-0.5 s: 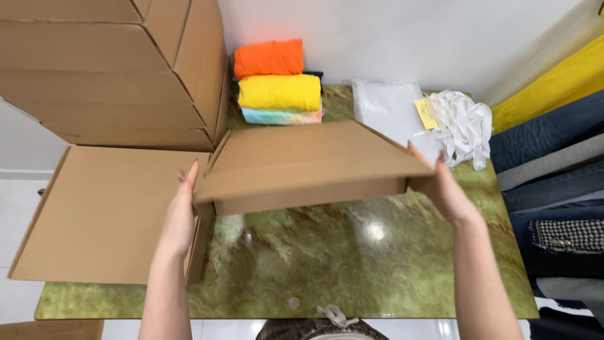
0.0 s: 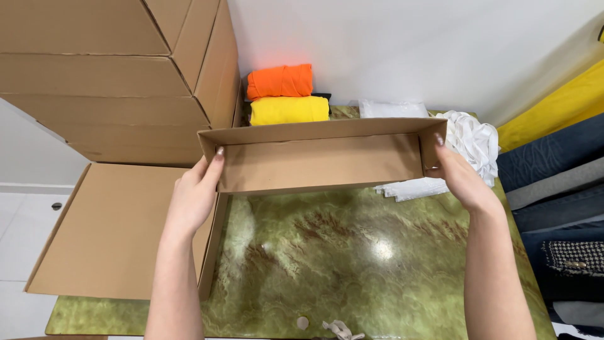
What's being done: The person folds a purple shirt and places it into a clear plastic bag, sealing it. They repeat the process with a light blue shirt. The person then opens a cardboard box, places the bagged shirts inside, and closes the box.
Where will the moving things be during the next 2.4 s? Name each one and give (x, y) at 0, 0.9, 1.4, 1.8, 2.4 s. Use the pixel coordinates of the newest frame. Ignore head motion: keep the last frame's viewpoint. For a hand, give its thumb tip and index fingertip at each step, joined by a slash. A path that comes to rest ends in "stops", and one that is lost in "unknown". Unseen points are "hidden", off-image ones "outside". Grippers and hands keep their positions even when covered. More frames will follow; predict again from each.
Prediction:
brown cardboard mailer box: (321, 159) (311, 146) (309, 145) (305, 146) (301, 143)
left hand: (222, 152)/(217, 152) (209, 143)/(212, 148) (209, 143)/(212, 144) (207, 141)/(210, 140) (213, 139)/(216, 120)
right hand: (429, 131)/(414, 142) (418, 137)/(418, 153) (418, 134)/(421, 156) (413, 132)/(415, 150) (402, 125)/(384, 114)

